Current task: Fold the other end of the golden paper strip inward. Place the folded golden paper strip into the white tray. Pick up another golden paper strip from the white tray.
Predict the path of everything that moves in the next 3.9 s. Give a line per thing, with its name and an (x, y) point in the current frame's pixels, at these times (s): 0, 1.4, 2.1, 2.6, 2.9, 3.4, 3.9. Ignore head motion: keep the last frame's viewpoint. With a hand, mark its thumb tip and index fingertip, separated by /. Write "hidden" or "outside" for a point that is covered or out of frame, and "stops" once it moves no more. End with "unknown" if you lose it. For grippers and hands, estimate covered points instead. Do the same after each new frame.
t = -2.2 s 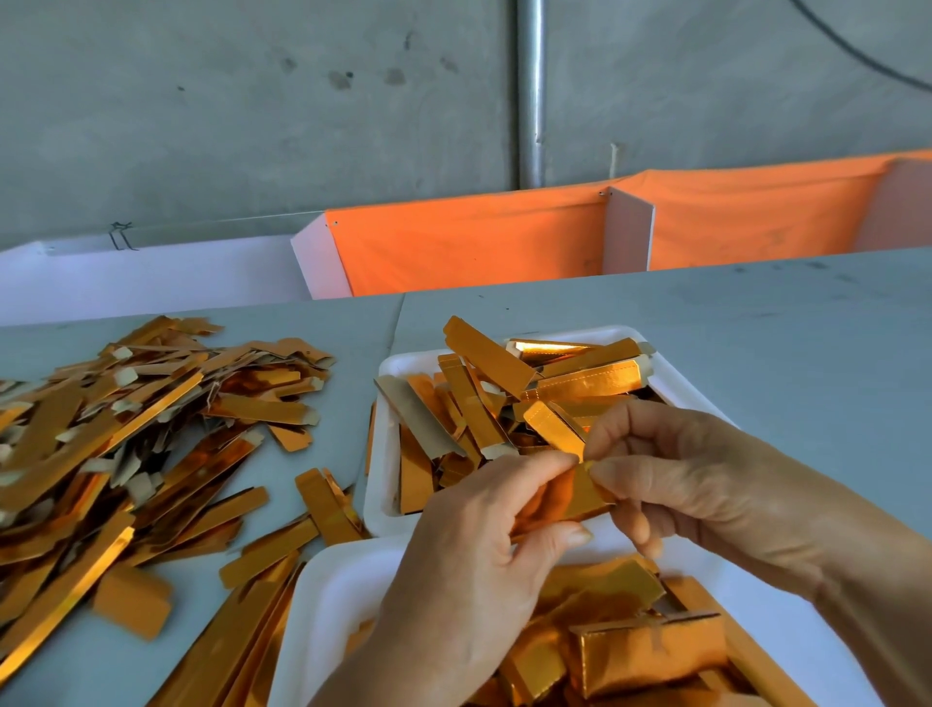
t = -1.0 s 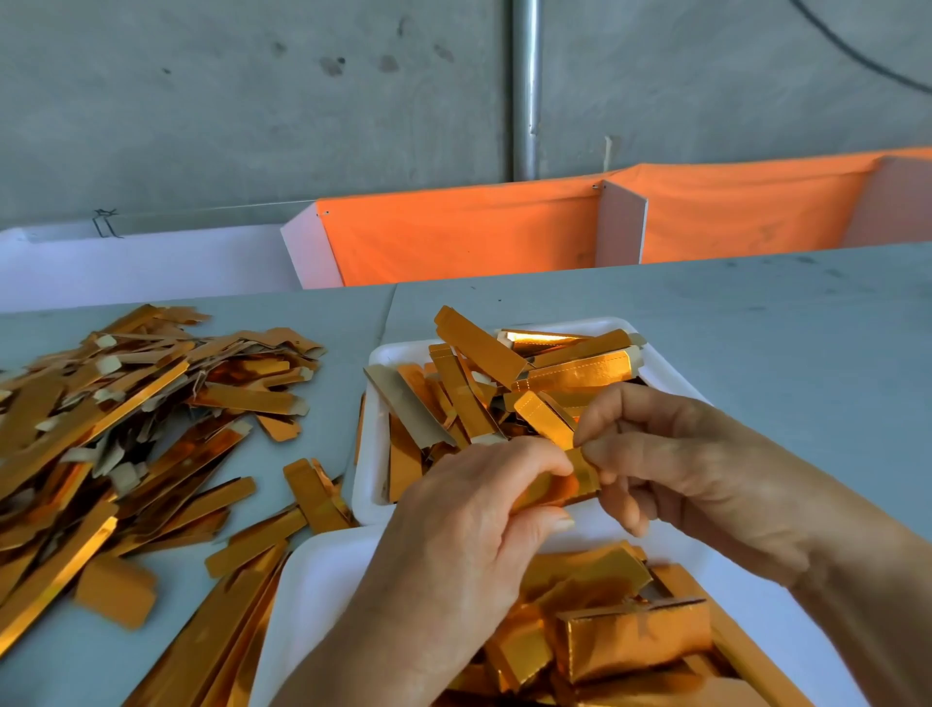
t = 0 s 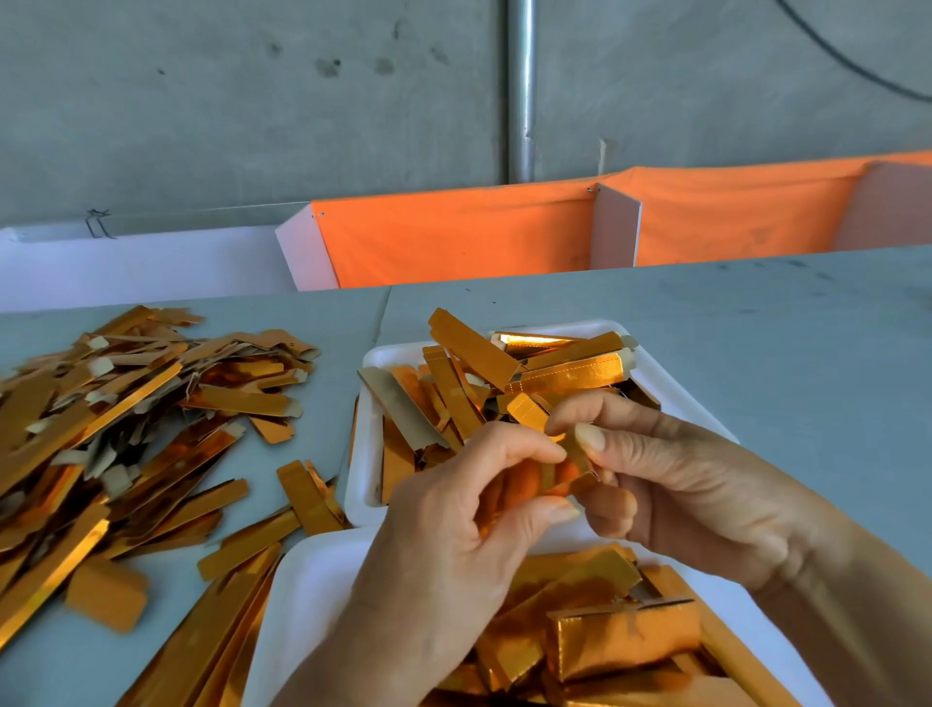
golden paper strip: (536, 478) (559, 551) (543, 582) stops
golden paper strip: (530, 414) (530, 414) (532, 419) (560, 387) (513, 427) (515, 430) (522, 429)
left hand: (590, 515)/(575, 458) (642, 564)/(611, 467) (544, 482)/(567, 454) (520, 441)/(525, 405) (542, 474)/(560, 451) (534, 462)/(561, 448) (559, 461)/(584, 464)
right hand: (592, 445)/(558, 443) (585, 393)/(582, 421) (541, 432)/(539, 434) (586, 378)/(583, 379) (539, 439)/(525, 426) (555, 465)/(550, 463) (566, 449)/(549, 452)

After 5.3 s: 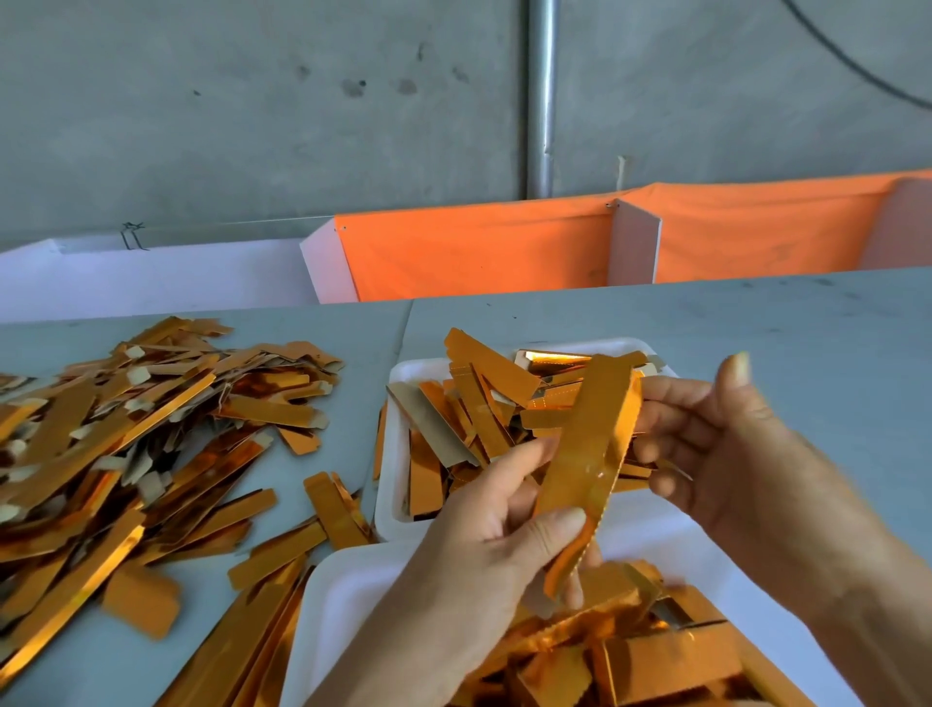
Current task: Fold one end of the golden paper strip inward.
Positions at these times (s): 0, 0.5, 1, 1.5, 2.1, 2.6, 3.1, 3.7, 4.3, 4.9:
golden paper strip: (591, 466) (596, 456) (598, 478) (589, 464) (602, 470) (611, 497) (595, 491) (583, 479) (580, 459) (584, 472)
left hand: (591, 500)/(599, 434) (633, 511)/(570, 372) (575, 481)/(623, 496) (602, 527)/(574, 413) (568, 553)/(573, 451) (606, 545)/(621, 462) (577, 540)/(589, 502) (563, 601)/(575, 490) (584, 493)/(593, 413) (587, 524)/(593, 420)
right hand: (736, 362)/(620, 400) (651, 437)/(629, 376) (674, 447)/(650, 440) (662, 441)/(633, 449) (651, 464)/(617, 461) (653, 493)/(619, 478) (622, 486)/(609, 485) (639, 495)/(601, 479) (600, 481)/(580, 463) (570, 493)/(564, 456)

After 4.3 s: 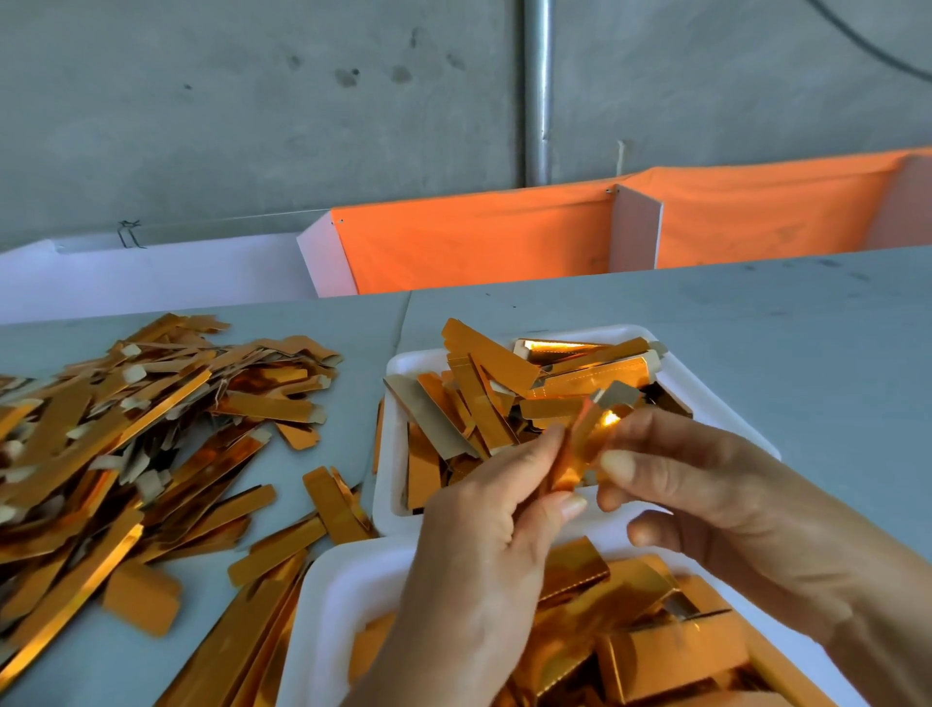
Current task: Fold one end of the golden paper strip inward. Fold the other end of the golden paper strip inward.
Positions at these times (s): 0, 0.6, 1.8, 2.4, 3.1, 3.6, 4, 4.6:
golden paper strip: (580, 449) (584, 463) (595, 443) (605, 452) (600, 478) (603, 471) (584, 468) (587, 471)
left hand: (584, 483)/(592, 401) (589, 516)/(593, 409) (562, 478)/(606, 380) (556, 495)/(601, 411) (566, 506)/(611, 439) (588, 508)/(603, 427) (581, 504)/(593, 430) (567, 505)/(589, 426)
right hand: (600, 471)/(580, 453) (569, 484)/(563, 446) (646, 411)/(580, 435) (663, 437)/(617, 431) (638, 461)/(623, 471) (632, 449)/(627, 463) (642, 463)/(618, 458) (638, 461)/(583, 441)

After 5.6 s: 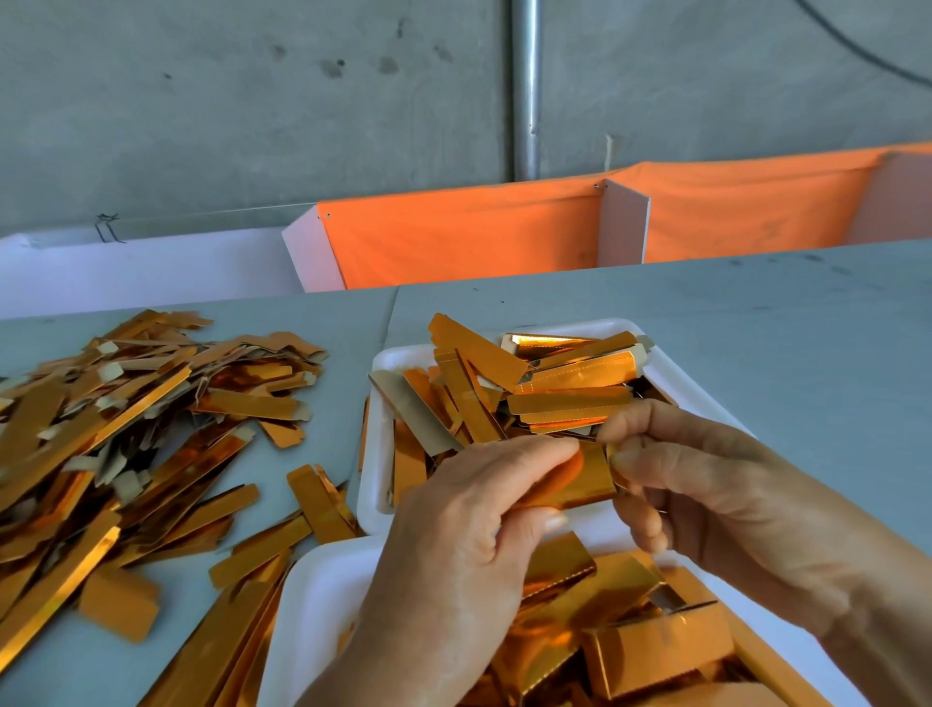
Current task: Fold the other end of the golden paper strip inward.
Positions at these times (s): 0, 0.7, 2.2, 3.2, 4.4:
golden paper strip: (575, 478) (584, 483) (540, 478) (559, 459) (572, 465)
left hand: (570, 508)/(598, 426) (556, 513)/(589, 453) (573, 486)/(552, 427) (549, 477)/(563, 396) (580, 477)/(591, 400)
right hand: (616, 480)/(595, 454) (610, 462)/(594, 457) (521, 578)/(550, 542) (567, 458)/(583, 445) (581, 472)/(565, 470)

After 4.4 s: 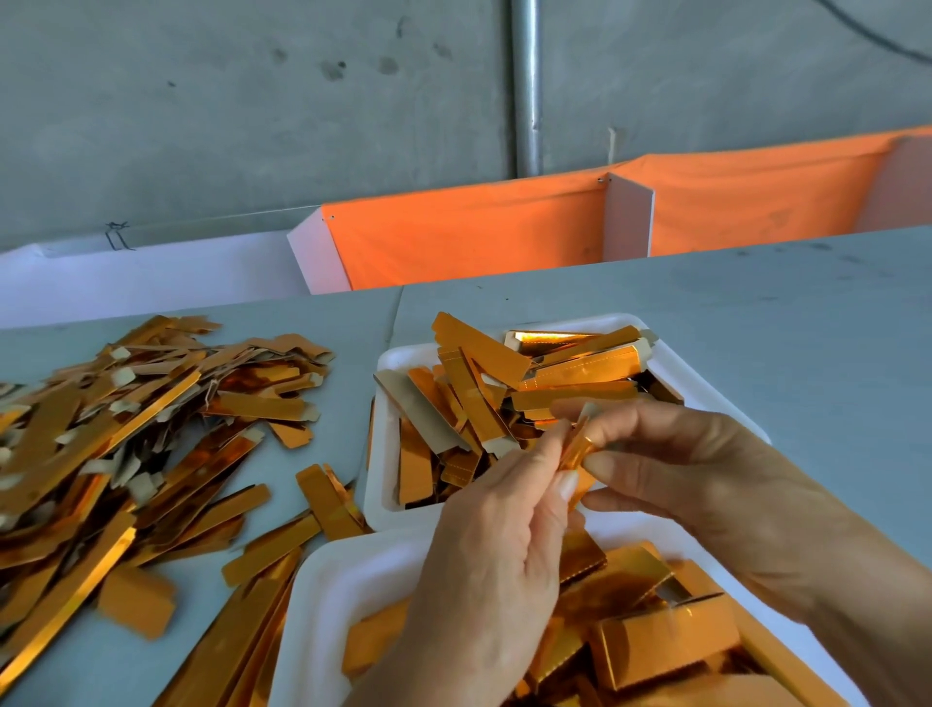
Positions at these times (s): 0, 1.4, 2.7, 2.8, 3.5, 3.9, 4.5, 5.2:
golden paper strip: (572, 459) (565, 497) (548, 500) (549, 499) (558, 506) (560, 512) (570, 519) (574, 515)
left hand: (581, 471)/(591, 395) (617, 524)/(603, 449) (609, 521)/(608, 450) (608, 518)/(608, 452) (610, 535)/(608, 457) (614, 532)/(597, 450) (615, 540)/(598, 501) (632, 536)/(616, 491)
right hand: (582, 466)/(566, 464) (604, 453)/(604, 466) (593, 459)/(599, 477) (629, 439)/(594, 473) (631, 487)/(594, 467) (610, 498)/(596, 480) (616, 517)/(603, 488) (628, 488)/(599, 469)

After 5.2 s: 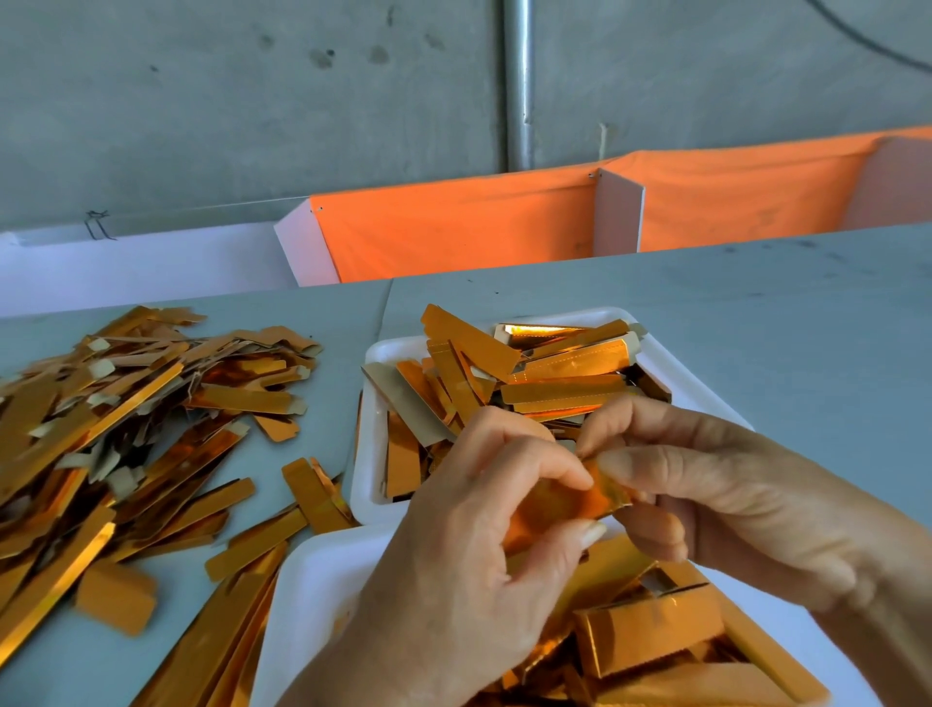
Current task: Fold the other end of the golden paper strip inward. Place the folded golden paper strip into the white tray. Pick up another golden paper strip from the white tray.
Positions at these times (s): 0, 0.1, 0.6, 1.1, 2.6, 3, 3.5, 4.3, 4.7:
golden paper strip: (562, 504) (558, 503) (562, 492) (563, 506) (550, 583) stops
golden paper strip: (457, 383) (457, 383) (457, 383) (457, 383) (504, 361) (513, 400) (541, 410) (538, 409) (544, 417)
left hand: (620, 527)/(604, 482) (616, 517)/(601, 472) (601, 497)/(596, 468) (608, 521)/(586, 477) (491, 417)/(466, 360) (521, 422)/(541, 395) (521, 430)/(536, 376) (551, 478)/(528, 376) (574, 463)/(553, 376)
right hand: (616, 479)/(587, 460) (609, 474)/(589, 463) (614, 459)/(577, 462) (581, 465)/(575, 487) (488, 434)/(516, 374) (476, 513)/(500, 442) (584, 382)/(555, 379) (552, 396)/(575, 373) (568, 424)/(570, 385)

